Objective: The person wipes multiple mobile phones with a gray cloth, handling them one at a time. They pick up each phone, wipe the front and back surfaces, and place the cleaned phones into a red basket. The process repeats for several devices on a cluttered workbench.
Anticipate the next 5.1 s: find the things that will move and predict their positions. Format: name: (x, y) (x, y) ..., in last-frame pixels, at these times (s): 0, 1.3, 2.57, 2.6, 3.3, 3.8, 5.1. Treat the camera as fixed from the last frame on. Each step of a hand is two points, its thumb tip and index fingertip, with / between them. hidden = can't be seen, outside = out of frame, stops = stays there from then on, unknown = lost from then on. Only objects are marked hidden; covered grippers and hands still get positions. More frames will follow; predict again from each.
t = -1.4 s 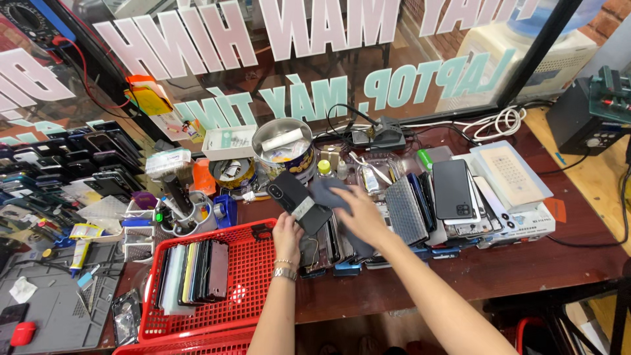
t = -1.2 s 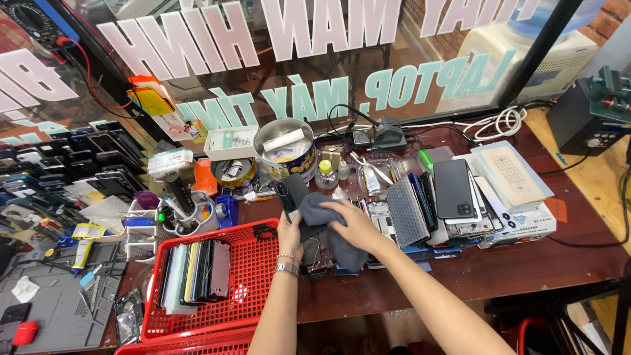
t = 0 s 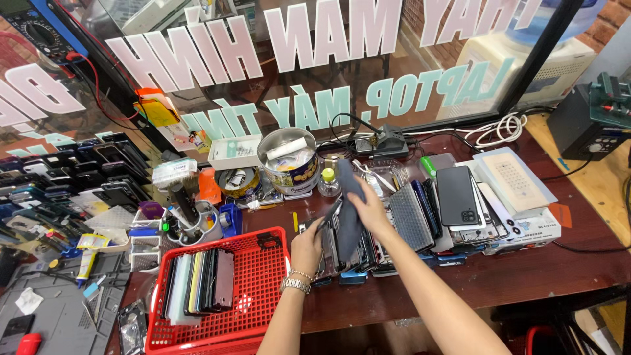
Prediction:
gray cloth: (348, 205) (353, 231) (365, 231) stops
black phone with white label: (329, 214) (297, 221) (225, 267) (225, 266) (226, 273) stops
plain black phone: hidden hidden (297, 244) (297, 244) (297, 244) (309, 232) (302, 215)
left hand: (319, 229)/(323, 216) (295, 223)/(295, 221) (221, 285)/(216, 271) (219, 283)/(213, 271) (260, 247)/(257, 241) (315, 243)/(306, 237) (305, 219)/(302, 210)
right hand: (350, 194)/(356, 174) (348, 242)/(351, 214) (226, 273)/(225, 271) (225, 273)/(225, 270) (266, 234)/(263, 232) (328, 224)/(327, 218) (320, 225)/(319, 218)

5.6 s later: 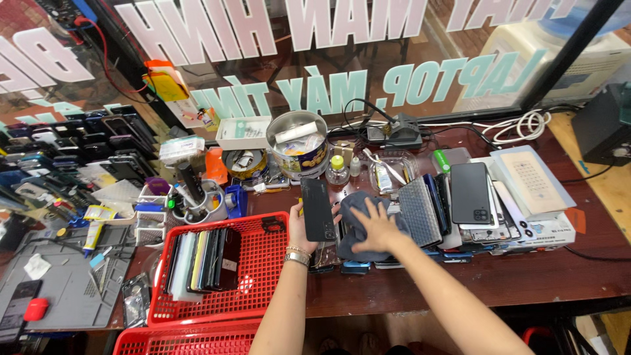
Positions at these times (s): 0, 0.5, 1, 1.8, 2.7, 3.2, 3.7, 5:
gray cloth: (365, 225) (338, 213) (364, 168) (359, 210) (375, 217) (375, 217) (375, 217) (361, 216)
plain black phone: (317, 209) (323, 206) (332, 208) (336, 192) (305, 208) (238, 244) (223, 248) (232, 253)
left hand: (302, 202)/(324, 195) (313, 197)/(331, 191) (315, 191)/(345, 197) (331, 190)/(322, 188) (296, 220)/(296, 209) (224, 269)/(221, 265) (223, 270)/(219, 267) (339, 236)/(321, 229)
right hand: (358, 250)/(351, 207) (349, 235)/(333, 213) (373, 188)/(367, 162) (364, 195)/(353, 194) (301, 193)/(309, 183) (245, 224)/(249, 214) (230, 259)/(227, 258) (352, 230)/(362, 190)

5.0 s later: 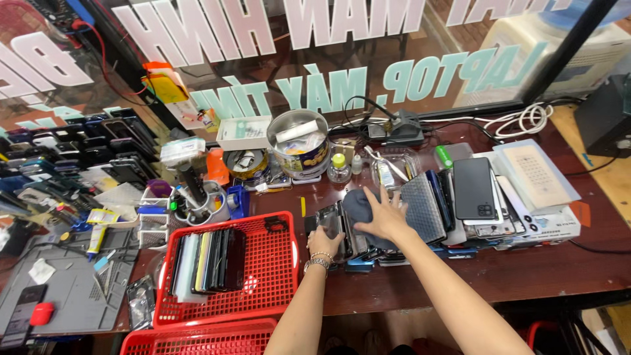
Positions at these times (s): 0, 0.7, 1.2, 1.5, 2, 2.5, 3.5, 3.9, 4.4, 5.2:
gray cloth: (365, 215) (344, 190) (371, 175) (335, 178) (361, 192) (371, 219) (376, 215) stops
glossy gray-blue phone: (328, 227) (320, 198) (331, 199) (341, 210) (318, 192) (341, 196) (293, 216) (243, 243) (229, 250) (229, 256)
left hand: (343, 235)/(325, 229) (313, 205)/(318, 198) (317, 207)/(324, 196) (323, 207)/(330, 197) (306, 202)/(312, 190) (340, 206)/(339, 193) (289, 232)/(290, 222) (238, 266)/(236, 260) (231, 274)/(226, 269) (277, 227)/(267, 219)
right hand: (357, 230)/(366, 189) (359, 204)/(354, 175) (382, 181)/(380, 155) (357, 197)/(340, 173) (376, 204)/(367, 184) (366, 203)/(358, 203) (298, 198)/(300, 185) (257, 232)/(255, 218) (238, 256)/(243, 247) (285, 214)/(286, 205)

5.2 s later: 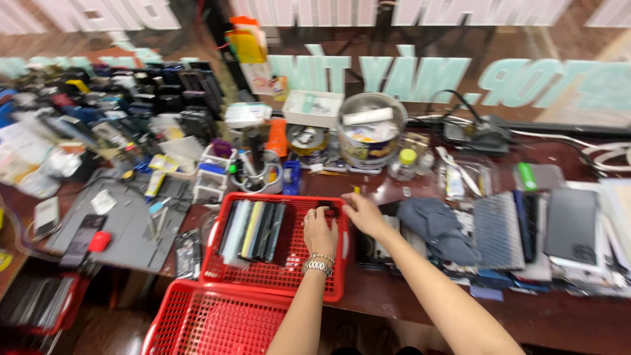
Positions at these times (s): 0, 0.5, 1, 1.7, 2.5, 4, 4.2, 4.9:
gray cloth: (437, 229) (417, 220) (447, 210) (430, 205) (386, 193) (435, 215) (440, 214) (440, 214)
black phone screen panel: hidden (378, 231) (367, 213) (384, 208) (379, 218) (359, 209) (355, 210) (301, 227)
left hand: (334, 220)/(326, 209) (402, 239)/(381, 220) (376, 226)/(369, 221) (382, 220)/(390, 203) (381, 196)/(387, 200) (350, 195)/(380, 197) (364, 199)/(359, 193) (292, 242)/(288, 237)
right hand: (343, 207)/(344, 197) (424, 245)/(434, 210) (461, 213)/(473, 193) (438, 200)/(445, 191) (424, 210)/(411, 181) (421, 238)/(430, 215) (391, 204)/(390, 197) (312, 223)/(311, 216)

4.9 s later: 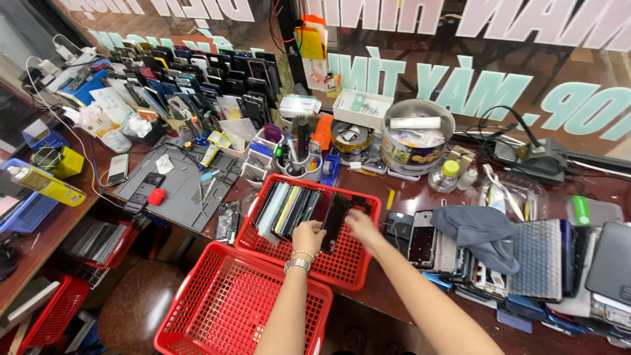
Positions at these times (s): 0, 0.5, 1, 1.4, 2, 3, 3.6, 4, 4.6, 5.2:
gray cloth: (476, 233) (476, 233) (476, 233) (476, 233) (476, 233) (491, 232) (479, 235) (480, 236) (473, 203) (465, 211)
black phone screen panel: (334, 222) (322, 220) (318, 217) (315, 224) stops
light blue phone: hidden hidden hidden hidden hidden hidden (404, 229) (406, 231) (429, 216) (452, 238)
left hand: (325, 230)/(323, 225) (315, 232)/(313, 228) (321, 223)/(318, 216) (375, 210)/(373, 208) (394, 238)/(399, 227) (403, 240)/(385, 216) (410, 235)/(399, 215) (432, 232)/(417, 224) (419, 210)/(425, 209) (447, 228)/(448, 223)
right hand: (347, 218)/(347, 211) (319, 227)/(314, 228) (326, 225)/(324, 219) (388, 205)/(382, 201) (446, 225)/(439, 222) (451, 211)/(453, 204) (461, 238)/(469, 215) (467, 235)/(474, 217) (488, 208)/(500, 193) (475, 208)/(487, 194)

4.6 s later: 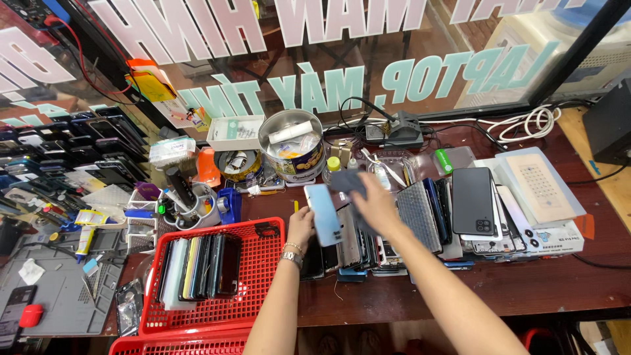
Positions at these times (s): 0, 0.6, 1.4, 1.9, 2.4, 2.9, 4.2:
gray cloth: (350, 190) (345, 202) (361, 209) (331, 218) (322, 224) (335, 215) (359, 194)
light blue phone: (323, 214) (339, 231) (326, 222) (301, 209) (302, 214) (325, 214) (342, 236)
left hand: (312, 212)/(318, 209) (330, 225)/(333, 218) (321, 223)/(321, 211) (299, 213)/(293, 203) (298, 215)/(298, 207) (318, 212)/(318, 203) (339, 250)/(345, 225)
right hand: (353, 194)/(359, 177) (341, 199)/(350, 181) (360, 191)/(365, 184) (328, 220)/(335, 198) (327, 230)/(333, 208) (338, 223)/(337, 203) (359, 193)/(366, 177)

